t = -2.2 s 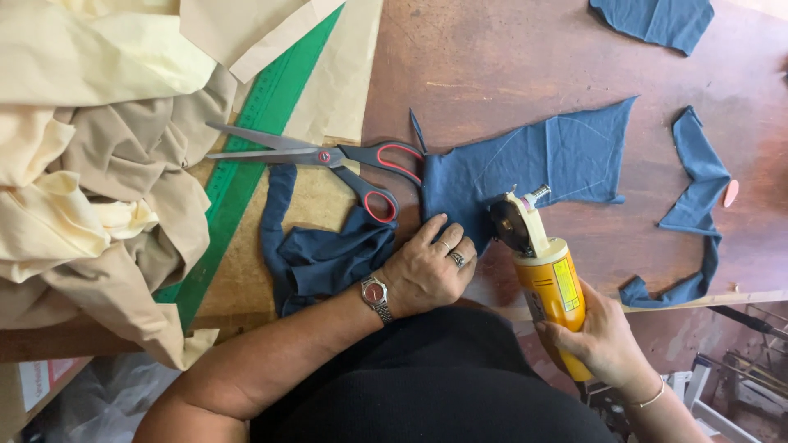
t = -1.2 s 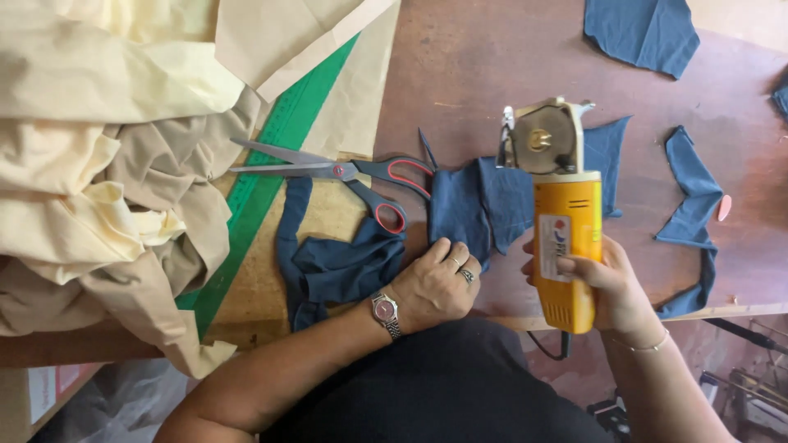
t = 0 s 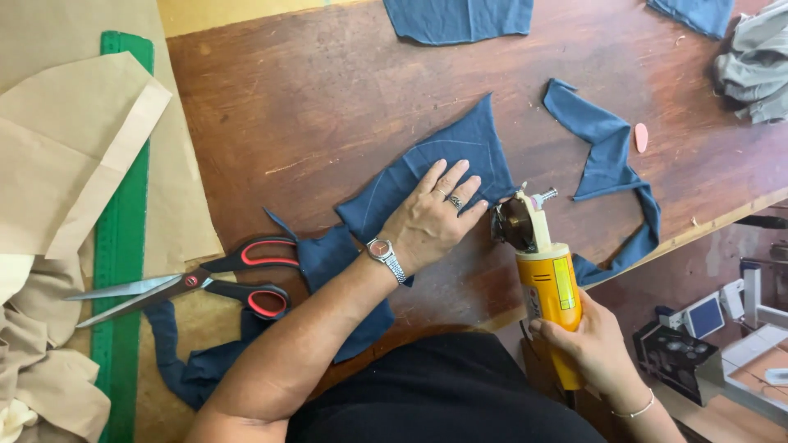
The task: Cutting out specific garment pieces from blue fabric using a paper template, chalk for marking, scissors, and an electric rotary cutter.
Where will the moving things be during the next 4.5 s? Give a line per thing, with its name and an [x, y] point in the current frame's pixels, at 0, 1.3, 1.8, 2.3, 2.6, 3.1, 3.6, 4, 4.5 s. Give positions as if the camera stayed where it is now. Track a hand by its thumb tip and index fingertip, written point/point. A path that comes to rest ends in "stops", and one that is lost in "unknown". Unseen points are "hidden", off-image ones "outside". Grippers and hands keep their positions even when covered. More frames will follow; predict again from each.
yellow electric rotary cutter: [545, 281] [544, 207] [627, 184] [655, 283] [669, 290] [598, 298] [590, 314] [560, 323] [560, 306]
chalk-marked blue fabric piece: [433, 176] [422, 173] [422, 184] [442, 130] [443, 134] [402, 145] [412, 155] [437, 182] [430, 178]
narrow blue fabric strip: hidden hidden [512, 165] [512, 165] [512, 165] [524, 181] [582, 242] stops
left hand: [460, 204]/[483, 204] [464, 210]/[480, 201] [491, 227]/[463, 159] [527, 263]/[548, 174] [552, 237]/[578, 200] [481, 236]/[483, 169] [468, 195]/[433, 130] [482, 232]/[455, 158] [480, 227]/[454, 152]
right hand: [534, 321]/[542, 295] [535, 250]/[541, 230] [607, 221]/[604, 202] [651, 320]/[626, 283] [658, 324]/[634, 294] [598, 332]/[581, 305] [586, 355]/[582, 328] [557, 367]/[556, 334] [553, 347]/[556, 319]

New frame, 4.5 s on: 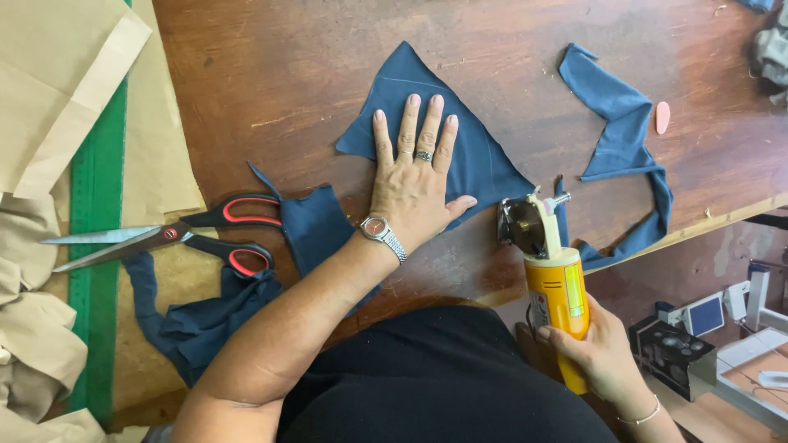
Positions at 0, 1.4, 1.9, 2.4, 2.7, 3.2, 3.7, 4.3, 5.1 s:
yellow electric rotary cutter: [554, 287] [547, 250] [548, 232] [549, 219] [548, 212] [548, 202] [543, 210] [538, 195] [534, 176]
left hand: [478, 199]/[455, 114] [477, 208]/[448, 112] [473, 211]/[449, 112] [468, 215]/[452, 114] [465, 216]/[454, 115] [428, 232]/[460, 127] [456, 187]/[427, 102] [454, 197]/[431, 101] [443, 206]/[439, 109]
right hand: [542, 327]/[548, 300] [534, 290]/[543, 265] [534, 276]/[544, 252] [535, 264]/[548, 242] [535, 258]/[548, 234] [535, 246]/[547, 221] [532, 253]/[541, 229] [527, 238]/[540, 215] [526, 221]/[537, 199]

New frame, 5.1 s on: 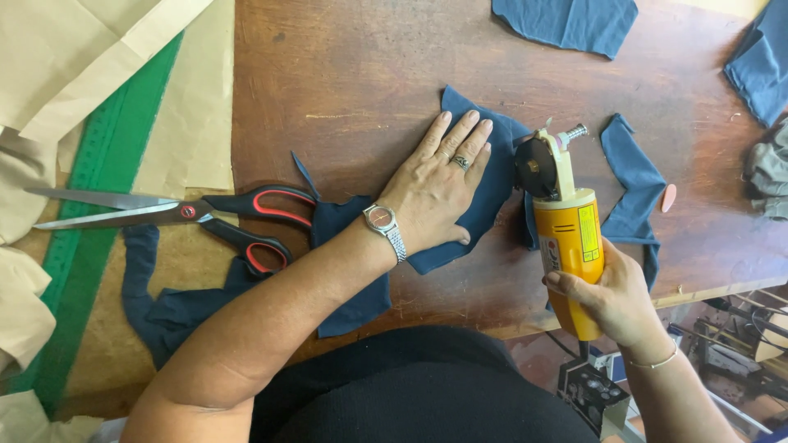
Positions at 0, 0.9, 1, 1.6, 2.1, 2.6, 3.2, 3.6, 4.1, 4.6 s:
yellow electric rotary cutter: [565, 231] [620, 199] [641, 222] [583, 305] [593, 319] [551, 347] [543, 325] [544, 312] [547, 282] [550, 250]
chalk-marked blue fabric piece: [468, 178] [461, 171] [464, 168] [472, 104] [480, 138] [488, 172] [479, 174] [473, 168] stops
left hand: [469, 238]/[494, 145] [443, 226]/[505, 132] [455, 208]/[514, 116] [501, 211]/[516, 162] [494, 202]/[494, 219] [484, 236]/[490, 234] [482, 237]/[475, 256] [477, 239]/[475, 252] [474, 239]/[474, 253] [475, 250]/[478, 254]
right hand: [553, 274]/[559, 251] [600, 236]/[597, 216] [618, 260]/[614, 237] [572, 341]/[571, 318] [578, 355]/[578, 325] [547, 389]/[545, 352] [532, 364]/[538, 332] [530, 349]/[538, 319] [534, 320]/[541, 293] [532, 291]/[540, 270]

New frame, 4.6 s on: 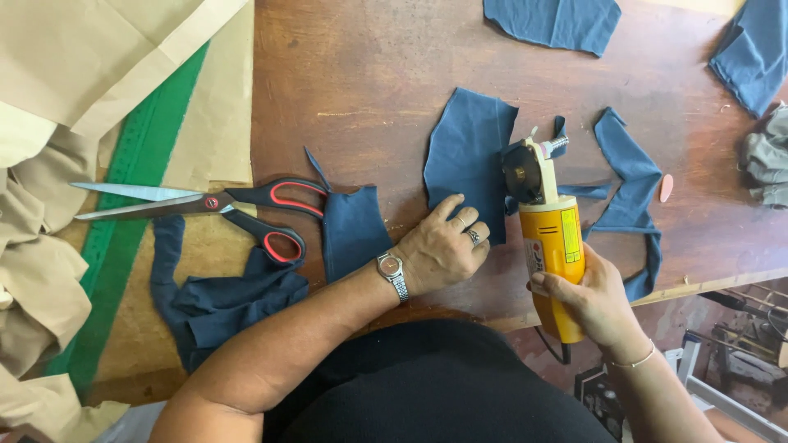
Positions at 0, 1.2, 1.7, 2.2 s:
yellow electric rotary cutter: [549, 237] [681, 229] [758, 238] [730, 161]
chalk-marked blue fabric piece: [468, 162] [475, 168] [496, 175] [588, 213]
left hand: [477, 240]/[480, 244] [492, 262]/[483, 247] [487, 229]/[496, 237] [578, 205]/[570, 190]
right hand: [533, 277]/[541, 258] [675, 269]/[638, 229] [722, 259]/[755, 242] [704, 201]/[771, 165]

